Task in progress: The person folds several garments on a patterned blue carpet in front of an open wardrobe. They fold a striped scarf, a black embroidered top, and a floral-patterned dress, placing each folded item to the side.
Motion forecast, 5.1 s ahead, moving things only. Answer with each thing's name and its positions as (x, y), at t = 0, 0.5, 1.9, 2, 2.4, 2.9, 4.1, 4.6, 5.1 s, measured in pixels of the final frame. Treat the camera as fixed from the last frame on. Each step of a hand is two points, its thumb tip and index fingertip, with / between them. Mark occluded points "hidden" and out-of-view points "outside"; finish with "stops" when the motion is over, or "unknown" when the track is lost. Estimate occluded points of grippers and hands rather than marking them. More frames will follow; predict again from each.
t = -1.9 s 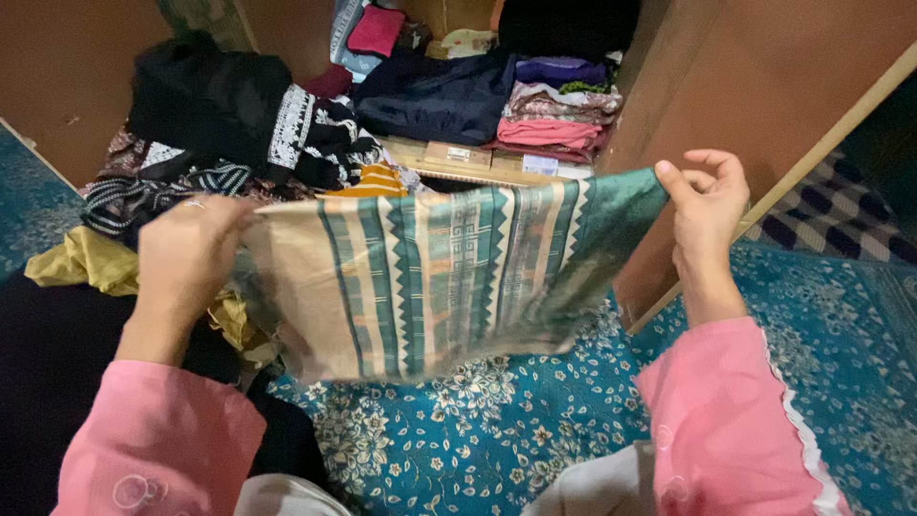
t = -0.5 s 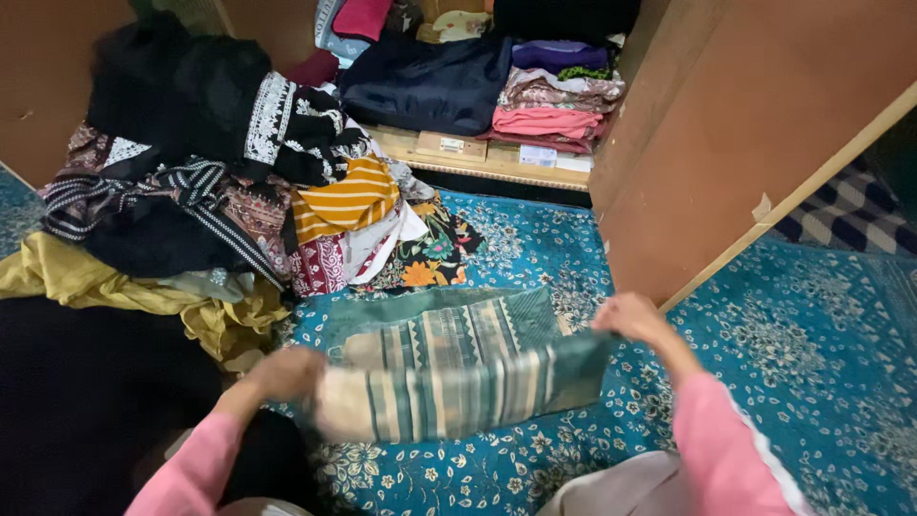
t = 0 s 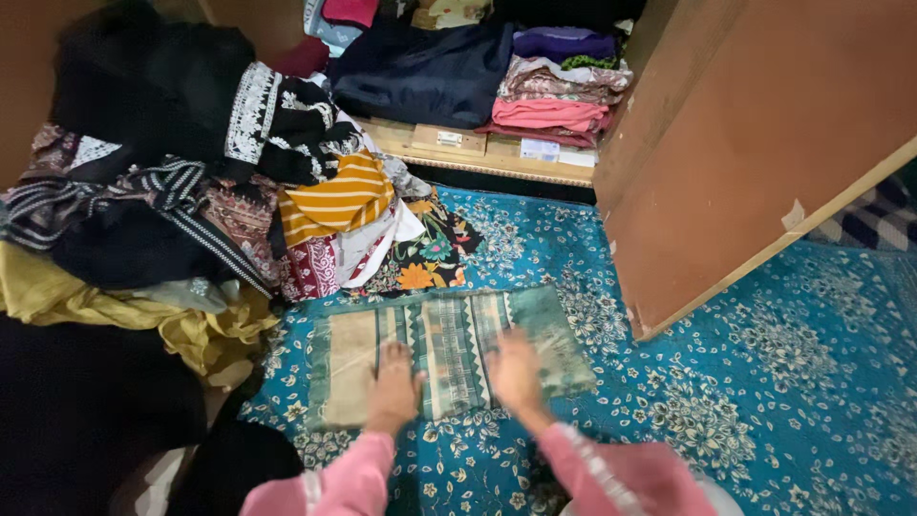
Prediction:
green and beige striped scarf: (447, 355) (435, 353) (443, 366) (445, 368) (452, 367) (423, 371) (382, 375) (386, 374) (412, 368)
left hand: (422, 372)/(400, 344) (384, 358)/(371, 342) (454, 404)/(444, 373) (453, 412)/(443, 379) (457, 423)/(441, 386) (451, 381)/(439, 374) (307, 386)/(299, 384) (344, 388)/(314, 407) (361, 386)/(369, 390)
right hand: (488, 353)/(501, 334) (502, 350)/(520, 322) (522, 370)/(529, 335) (533, 367)/(535, 340) (585, 354)/(599, 371) (490, 364)/(499, 364) (438, 402)/(449, 371) (446, 388)/(448, 378) (466, 392)/(457, 362)

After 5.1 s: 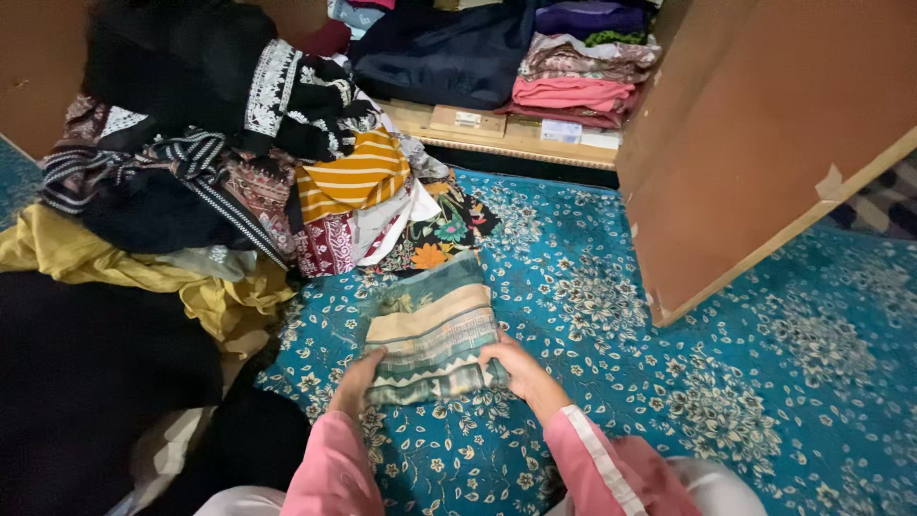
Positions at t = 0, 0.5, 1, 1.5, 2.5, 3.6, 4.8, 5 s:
green and beige striped scarf: (430, 333) (470, 340) (581, 366) (734, 403) (771, 418) (704, 369) stops
black top with white embroidery: (222, 75) (222, 75) (222, 75) (222, 75) (222, 75) (222, 75) (273, 148) (348, 190)
left hand: (382, 351)/(389, 357) (433, 355)/(434, 337) (535, 374)/(527, 351) (662, 411)/(663, 385) (633, 417)/(663, 403) (279, 238)/(263, 208) (308, 196)/(343, 189) (394, 297)/(403, 276)
right hand: (481, 360)/(473, 332) (515, 349)/(518, 328) (632, 376)/(636, 348) (779, 455)/(787, 430) (735, 454)/(742, 442) (317, 232)/(311, 215) (372, 178)/(340, 187) (406, 198)/(397, 193)

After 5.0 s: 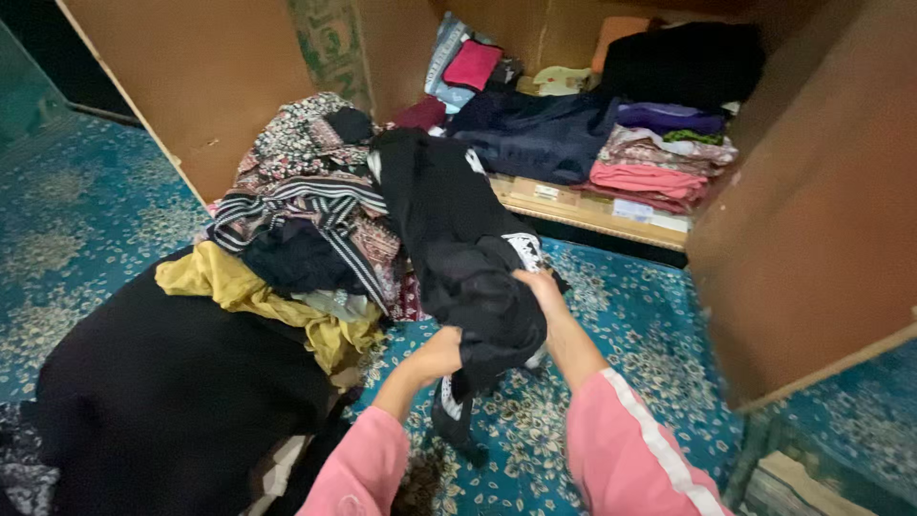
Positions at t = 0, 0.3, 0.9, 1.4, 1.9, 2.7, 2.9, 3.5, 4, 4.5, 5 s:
black top with white embroidery: (461, 258) (486, 293) (547, 403) (548, 271) (532, 345) (530, 335) (529, 351) (544, 360) stops
bundle of dark clothes: (172, 394) (172, 394) (172, 394) (172, 394) (172, 394) (172, 394) (172, 394) (172, 394) (146, 413) (102, 399) (73, 387)
left hand: (486, 357)/(493, 337) (464, 381)/(458, 346) (436, 389)/(430, 390) (362, 261)/(372, 243) (454, 359)/(466, 362) (418, 322)/(421, 327) (397, 363)/(379, 355) outside outside outside outside/(84, 506)
right hand: (509, 269)/(498, 263) (558, 371)/(547, 347) (724, 407)/(701, 371) (775, 232)/(779, 216) (549, 394)/(562, 437) (656, 327)/(639, 320) (618, 363)/(640, 364) (357, 450)/(383, 394) (275, 455)/(292, 424) (218, 422)/(212, 393) (228, 413)/(220, 381)

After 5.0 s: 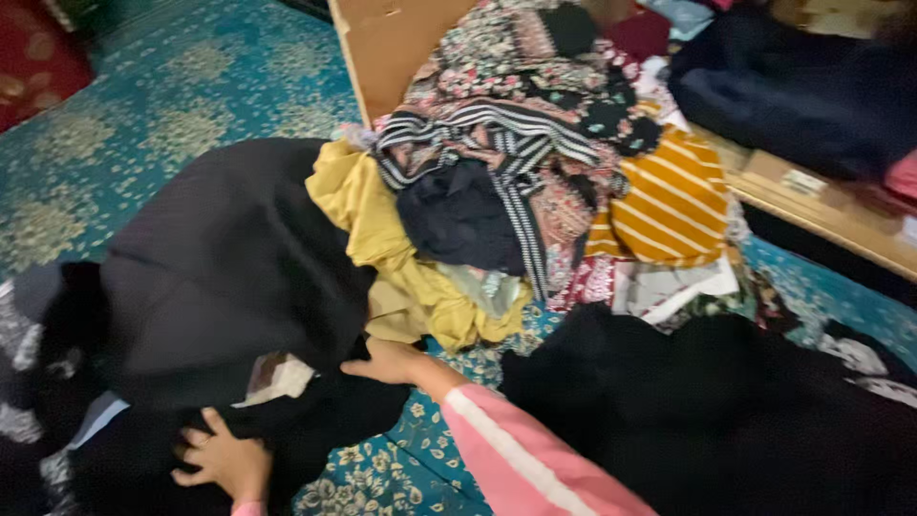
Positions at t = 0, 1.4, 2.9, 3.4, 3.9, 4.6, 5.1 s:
black top with white embroidery: (716, 419) (817, 416) (721, 455) (685, 435) (668, 434) (713, 453) (701, 419)
bundle of dark clothes: (215, 301) (276, 291) stops
dark garment with orange flowers: (745, 298) (600, 263) (619, 285) stops
left hand: (256, 435)/(207, 409) (658, 421)/(650, 362) (610, 396)/(595, 372) (575, 434)/(546, 424) (603, 486)/(604, 485) (542, 410)/(563, 394) (474, 285)/(483, 286)
right hand: (351, 370)/(347, 331) (627, 220)/(622, 214) (823, 436)/(820, 433) outside/(823, 493) outside outside outside

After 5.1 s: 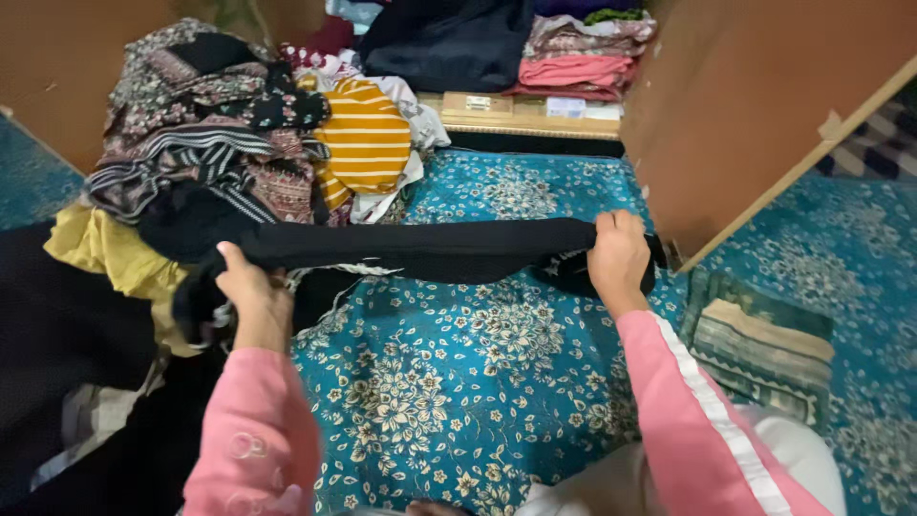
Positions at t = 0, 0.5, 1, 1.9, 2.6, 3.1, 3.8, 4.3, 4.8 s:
black top with white embroidery: (423, 251) (439, 293) (450, 299) (402, 240) (433, 342) (459, 356) (456, 360) (457, 339) (461, 347)
left hand: (222, 242)/(241, 243) (218, 270)/(250, 256) (278, 301)/(265, 298) outside/(46, 236) (203, 473)/(210, 475) outside (253, 495)/(241, 487) (510, 442)/(455, 386) (513, 462)/(456, 391)
right hand: (602, 236)/(599, 224) (601, 291)/(597, 272) (661, 269)/(660, 255) (672, 88)/(656, 75) (677, 306)/(651, 292) (665, 361)/(648, 341) (676, 354)/(677, 350) (680, 310)/(656, 325) (680, 294)/(674, 286)

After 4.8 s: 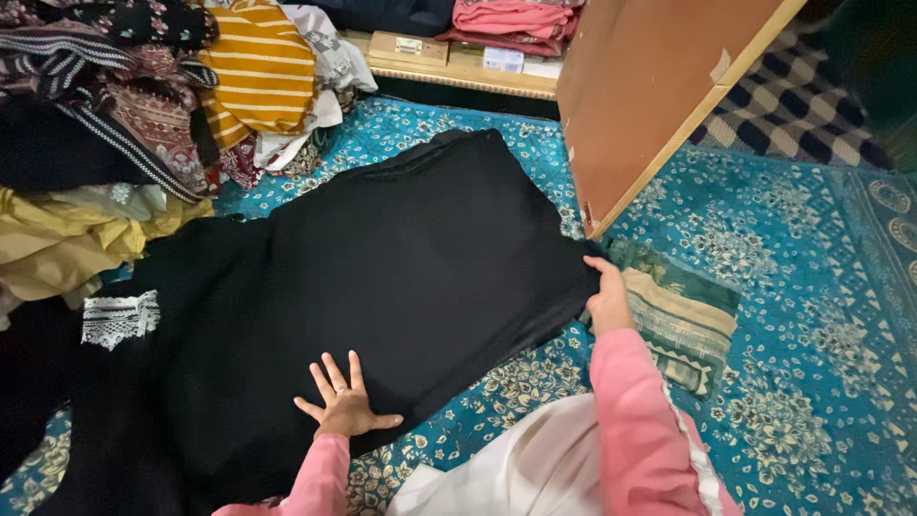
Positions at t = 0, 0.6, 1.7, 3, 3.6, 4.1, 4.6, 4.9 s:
black top with white embroidery: (358, 308) (370, 311) (382, 290) (364, 316) (364, 312) (334, 306) (349, 295) (339, 291)
left hand: (402, 423)/(351, 354) (402, 423)/(349, 355) (373, 305)/(338, 284) (204, 401)/(204, 392) (123, 476)/(88, 482) outside/(40, 454) (196, 370)/(193, 359) (265, 394)/(260, 371)
right hand: (586, 258)/(583, 250) (602, 263)/(600, 261) (451, 226)/(460, 214) (498, 295)/(501, 282) (581, 324)/(588, 317) (570, 256)/(561, 255) (504, 283)/(498, 272) (552, 300)/(548, 293)

